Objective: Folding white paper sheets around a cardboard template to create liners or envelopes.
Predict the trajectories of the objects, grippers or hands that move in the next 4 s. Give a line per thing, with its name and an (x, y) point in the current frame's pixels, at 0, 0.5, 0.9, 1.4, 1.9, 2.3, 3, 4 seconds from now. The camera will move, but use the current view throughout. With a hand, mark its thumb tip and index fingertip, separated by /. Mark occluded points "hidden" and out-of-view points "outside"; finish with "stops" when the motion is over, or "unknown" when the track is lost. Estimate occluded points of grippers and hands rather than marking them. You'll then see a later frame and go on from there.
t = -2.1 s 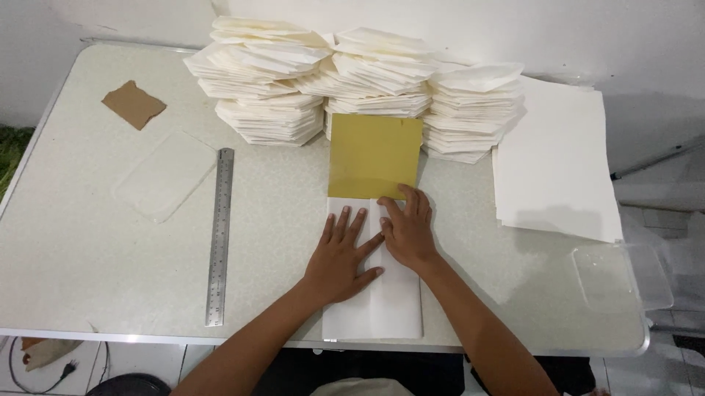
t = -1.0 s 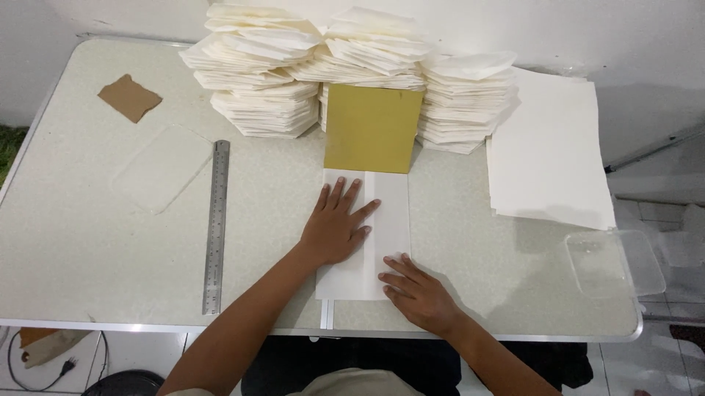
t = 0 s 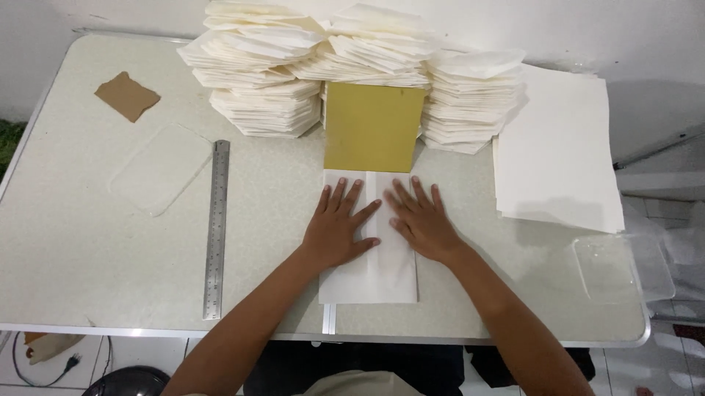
left hand: (379, 240)/(379, 201) (381, 252)/(379, 201) (381, 272)/(379, 202) (378, 276)/(379, 201) (374, 272)/(379, 202) (379, 270)/(377, 199) (379, 273)/(375, 199) (368, 241)/(357, 203)
right hand: (390, 220)/(388, 190) (401, 295)/(391, 221) (395, 239)/(395, 198) (405, 289)/(402, 215) (365, 246)/(387, 209) (369, 321)/(398, 257) (385, 224)/(381, 203) (364, 214)/(368, 186)

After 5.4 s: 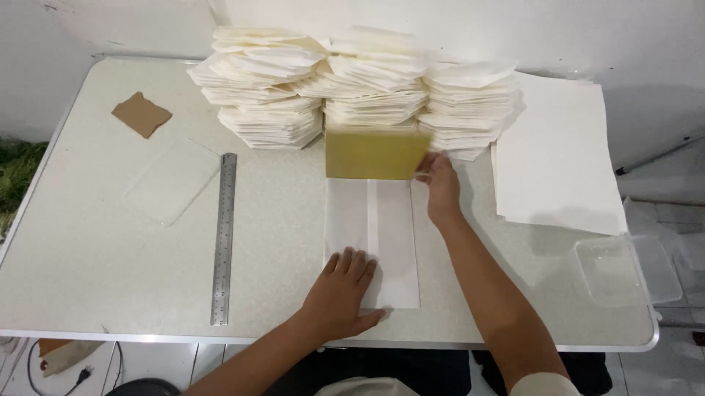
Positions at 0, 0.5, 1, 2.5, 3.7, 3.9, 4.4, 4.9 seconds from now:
mustard-yellow cardboard template: (374, 155) (368, 205) stops
folded white paper sheet: (371, 242) (371, 242) (371, 242) (372, 281) (368, 264) stops
left hand: (386, 312)/(373, 263) (372, 304)/(367, 280) (368, 222)/(373, 196) (370, 223)/(375, 193) (369, 220)/(376, 199) (368, 203)/(372, 205) (381, 214)/(374, 214) (379, 213)/(374, 209)
right hand: (438, 159)/(416, 156) (375, 237)/(373, 211) (383, 255)/(378, 235) (369, 341)/(390, 313) (356, 293)/(372, 257) (351, 292)/(375, 264) (350, 283)/(365, 250) (355, 278)/(369, 237)

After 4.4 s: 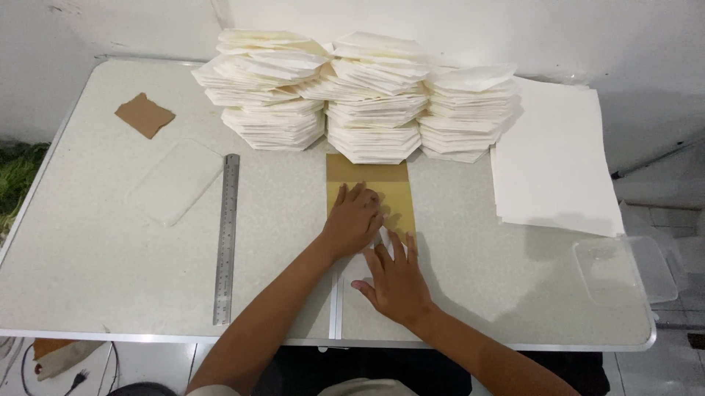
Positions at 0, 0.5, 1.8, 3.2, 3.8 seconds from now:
left hand: (383, 214)/(376, 214) (381, 213)/(376, 210) (382, 207)/(365, 195) (372, 212)/(368, 198) (374, 209)/(371, 197)
right hand: (352, 283)/(367, 250) (358, 278)/(372, 237) (388, 283)/(401, 244) (396, 241)/(392, 218) (379, 296)/(401, 238)

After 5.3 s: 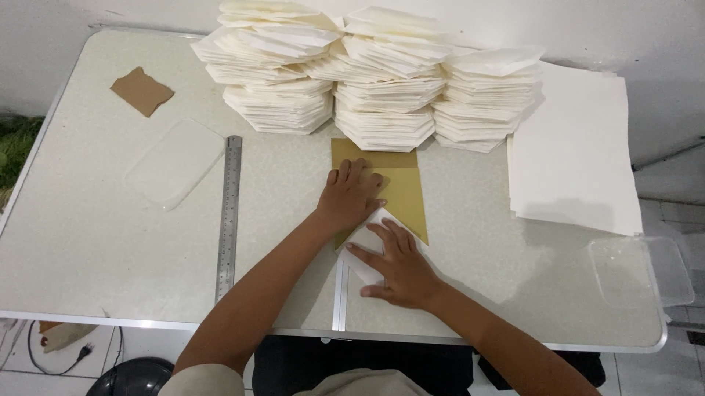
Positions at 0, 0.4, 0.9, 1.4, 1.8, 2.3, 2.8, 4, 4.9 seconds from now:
mustard-yellow cardboard template: (378, 194) (378, 194) (378, 194) (378, 194) (378, 194) (378, 194) (378, 194) (390, 207) (388, 213)
folded white paper sheet: (381, 253) (381, 253) (381, 255) (380, 257) (379, 260) (381, 266) (383, 272) (378, 281) (377, 289)
left hand: (380, 201)/(375, 187) (380, 201)/(372, 184) (373, 237)/(365, 214) (368, 238)/(363, 219) (369, 231)/(363, 226) (369, 240)/(364, 236) (368, 244)/(365, 241) (382, 262)/(380, 240) (377, 271)/(371, 244)
right hand: (359, 297)/(349, 250) (365, 255)/(366, 215) (393, 240)/(393, 214) (387, 240)/(387, 219) (386, 237)/(390, 230) (395, 241)/(398, 240) (399, 248)/(402, 251) (391, 288)/(386, 282) (391, 289)/(388, 259)

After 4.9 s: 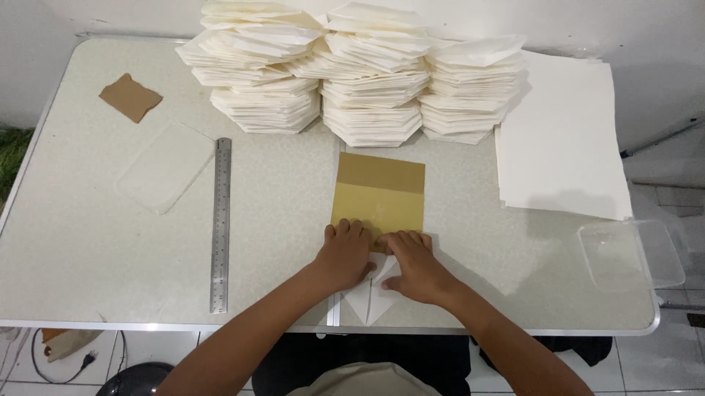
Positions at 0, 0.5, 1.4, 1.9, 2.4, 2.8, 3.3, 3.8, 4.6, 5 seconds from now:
mustard-yellow cardboard template: (378, 207) (375, 209) (370, 186) stops
folded white paper sheet: (370, 283) (370, 286) (379, 251) (382, 247) (380, 249) (379, 247) stops
left hand: (370, 265)/(364, 239) (370, 270)/(363, 264) (375, 233)/(374, 219) (380, 229)/(380, 213) (376, 246)/(381, 237) (372, 277)/(378, 249) (368, 260)/(373, 250) (374, 242)/(370, 246) (370, 240)/(361, 220) (364, 249)/(363, 224)
right hand: (384, 282)/(380, 253) (386, 281)/(382, 255) (373, 289)/(371, 272) (385, 263)/(373, 252) (384, 267)/(374, 256) (392, 270)/(384, 257) (386, 257)/(386, 253) (381, 241)/(385, 243) (382, 238)/(387, 215) (387, 250)/(386, 226)

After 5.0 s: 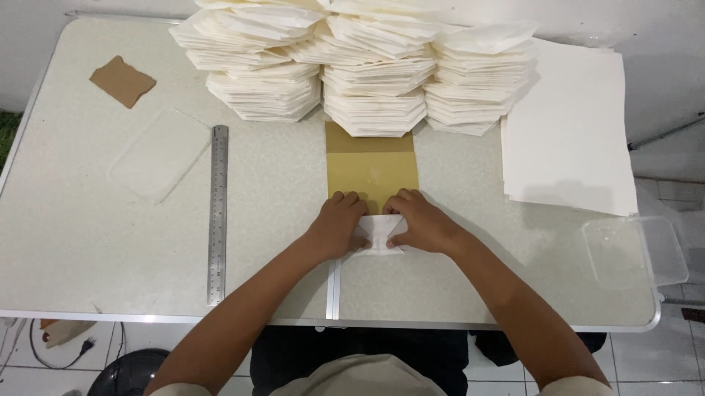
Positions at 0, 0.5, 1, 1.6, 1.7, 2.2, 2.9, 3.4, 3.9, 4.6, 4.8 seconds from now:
folded white paper sheet: (379, 235) (378, 236) (379, 234) (378, 234) (377, 234) (375, 241) stops
left hand: (365, 242)/(364, 217) (367, 234)/(363, 220) (369, 232)/(363, 221) (372, 248)/(363, 221) (367, 252)/(362, 221) (361, 252)/(358, 232) (363, 261)/(355, 240) (362, 262)/(355, 249) (362, 257)/(358, 253) (361, 259)/(361, 245) (357, 258)/(367, 245)
right hand: (388, 244)/(387, 219) (387, 261)/(384, 217) (397, 248)/(397, 215) (382, 249)/(397, 216) (383, 245)/(398, 216) (381, 244)/(394, 231) (378, 250)/(386, 239) (383, 261)/(389, 246) (387, 257)/(390, 255) (385, 258)/(388, 247) (387, 252)/(387, 247)

